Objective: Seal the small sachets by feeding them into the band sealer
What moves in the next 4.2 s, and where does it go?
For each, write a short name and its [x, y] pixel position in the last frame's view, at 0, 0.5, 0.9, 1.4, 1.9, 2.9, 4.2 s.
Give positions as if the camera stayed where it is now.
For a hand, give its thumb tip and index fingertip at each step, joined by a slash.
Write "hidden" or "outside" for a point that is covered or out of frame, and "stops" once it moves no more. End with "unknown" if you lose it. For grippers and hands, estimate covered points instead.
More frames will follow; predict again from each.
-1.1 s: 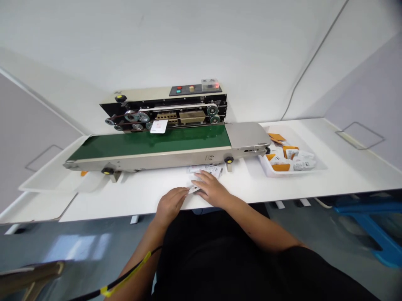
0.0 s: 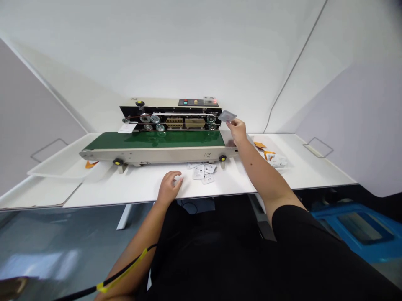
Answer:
white sachet: [227, 116] [217, 124] [205, 126] [205, 126] [205, 126] [205, 126] hidden
white sachet: hidden hidden hidden [197, 177] [197, 174] [218, 150] [125, 141]
left hand: [181, 178]/[182, 175] [180, 176]/[182, 176] [183, 178]/[184, 177] [194, 186]/[192, 169] [189, 174]/[187, 178] [193, 178]/[192, 166] [192, 178]/[193, 166]
right hand: [226, 122]/[227, 123] [223, 122]/[220, 120] [220, 125]/[214, 119] [198, 177]/[191, 174] [198, 173]/[197, 168] [219, 142]/[219, 139] [194, 184]/[189, 174]

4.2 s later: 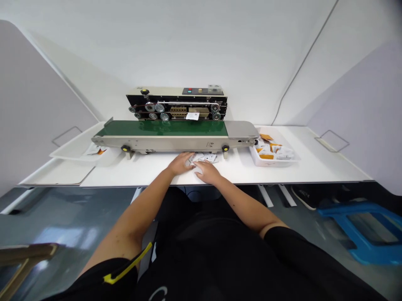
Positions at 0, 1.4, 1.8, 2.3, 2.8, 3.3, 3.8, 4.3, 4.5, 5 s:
white sachet: [197, 169] [200, 127] [212, 117] [184, 120] stops
white sachet: hidden hidden hidden hidden [192, 164] [190, 156] [207, 127] [208, 116] [109, 119] [109, 119]
left hand: [194, 167]/[195, 155] [192, 163]/[191, 154] [191, 162]/[190, 153] [191, 162]/[191, 157] [196, 171]/[197, 157] [194, 164]/[188, 148] [198, 172]/[200, 158] [196, 167]/[198, 161] [190, 157]/[192, 158] [193, 161]/[192, 159]
right hand: [195, 173]/[191, 163] [213, 131]/[213, 130] [224, 117]/[224, 117] [200, 174]/[200, 161] [201, 176]/[196, 169] [196, 169]/[196, 164] [222, 128]/[219, 130] [221, 114]/[221, 115] [216, 132]/[213, 128] [198, 160]/[200, 164]

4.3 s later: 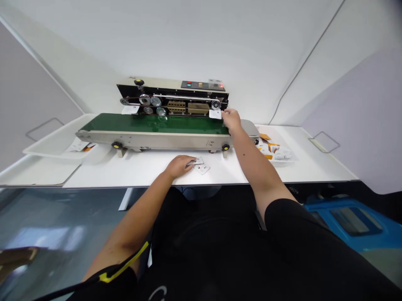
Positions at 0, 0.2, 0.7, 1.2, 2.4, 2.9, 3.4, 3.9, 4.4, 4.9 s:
white sachet: [215, 114] [101, 113] [101, 113] [101, 113] [101, 113] [101, 113] hidden hidden hidden hidden
white sachet: [194, 162] [192, 158] [195, 157] [226, 114] [139, 110] [139, 110] [139, 110] [139, 110] [139, 110] hidden
white sachet: [203, 168] [203, 168] [203, 168] [203, 168] [221, 113] [225, 117] [216, 113] [207, 111] stops
left hand: [194, 166]/[197, 160] [188, 156]/[190, 157] [191, 161]/[190, 157] [194, 172]/[199, 164] [188, 159]/[187, 157] [189, 159]/[187, 160] [188, 159]/[187, 160] stops
right hand: [222, 112]/[222, 112] [217, 131]/[214, 126] [197, 159]/[199, 163] [230, 116]/[230, 116] [227, 110]/[231, 113] [230, 104]/[229, 109] [222, 110]/[224, 110] [279, 129]/[278, 126] [276, 159]/[268, 144] [276, 158]/[271, 152]

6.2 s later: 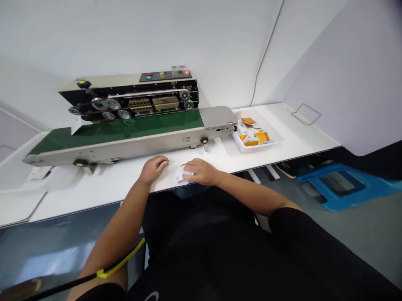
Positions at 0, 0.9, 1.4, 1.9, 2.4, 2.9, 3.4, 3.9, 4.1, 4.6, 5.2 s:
handful of white and orange sachets: [184, 173] [173, 162] [169, 166] stops
white sachet: hidden [170, 162] [166, 163] [174, 121] [81, 128] stops
white sachet: hidden hidden hidden hidden hidden [165, 158] [163, 158] [195, 106] [195, 104] [170, 111] [170, 111]
orange sachet: hidden hidden hidden [171, 160] [171, 160] [171, 160] [171, 160] [171, 160] [169, 161] [172, 159] [164, 139]
left hand: [167, 162]/[168, 163] [175, 169]/[172, 153] [173, 170]/[166, 153] [172, 168]/[173, 161] [173, 169]/[173, 157] [162, 159]/[165, 156] [160, 160]/[162, 158] [170, 166]/[170, 161] [173, 168]/[173, 158] [167, 162]/[172, 158] [165, 164]/[162, 152]
right hand: [188, 176]/[183, 176] [181, 172]/[171, 161] [176, 162]/[173, 154] [197, 119]/[197, 114] [194, 105]/[196, 102] [181, 171]/[177, 164] [178, 165]/[175, 161] [204, 107]/[202, 104] [202, 105]/[200, 102] [185, 145]/[181, 143] [172, 143]/[172, 142]

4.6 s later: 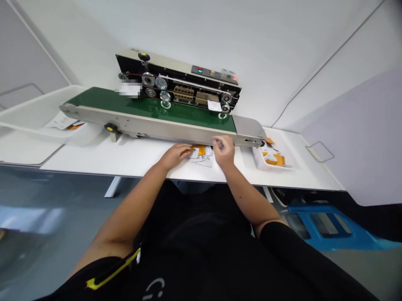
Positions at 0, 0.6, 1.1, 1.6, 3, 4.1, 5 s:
orange sachet: [197, 150] [200, 129] [229, 107] [213, 106] [213, 106] [213, 106] hidden
white sachet: hidden [191, 157] [190, 155] [186, 149] [208, 105] stops
orange sachet: hidden [198, 150] [198, 150] [198, 150] [199, 154] [215, 135] [163, 97]
left hand: [189, 152]/[193, 150] [189, 153]/[187, 141] [190, 163]/[192, 151] [189, 157]/[185, 136] [194, 160]/[196, 151] [195, 162]/[196, 145] [192, 161]/[193, 144]
right hand: [216, 142]/[212, 139] [204, 136]/[203, 135] [233, 109]/[236, 110] [192, 152]/[191, 145] [202, 162]/[200, 157] [218, 138]/[219, 141] [219, 141]/[216, 139]

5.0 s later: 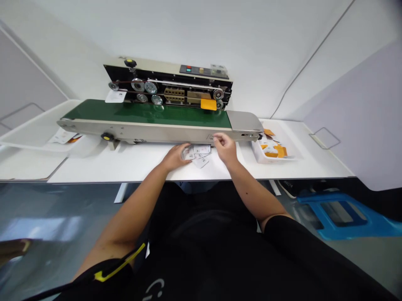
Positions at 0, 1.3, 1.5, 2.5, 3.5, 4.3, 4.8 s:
white sachet: [188, 153] [216, 105] [216, 105] [216, 105] [216, 105] [216, 105] hidden
white sachet: hidden [195, 161] [197, 160] [187, 149] [226, 113] [228, 108] [230, 105]
left hand: [191, 162]/[190, 145] [193, 167]/[196, 155] [193, 164]/[195, 159] [183, 151]/[183, 148] [188, 157]/[189, 147] [186, 155]/[189, 150] [185, 155]/[188, 152]
right hand: [214, 139]/[212, 137] [230, 101]/[230, 104] [224, 122]/[221, 122] [201, 163]/[200, 150] [227, 121]/[227, 122] [228, 104]/[232, 99] [233, 102]/[236, 97]

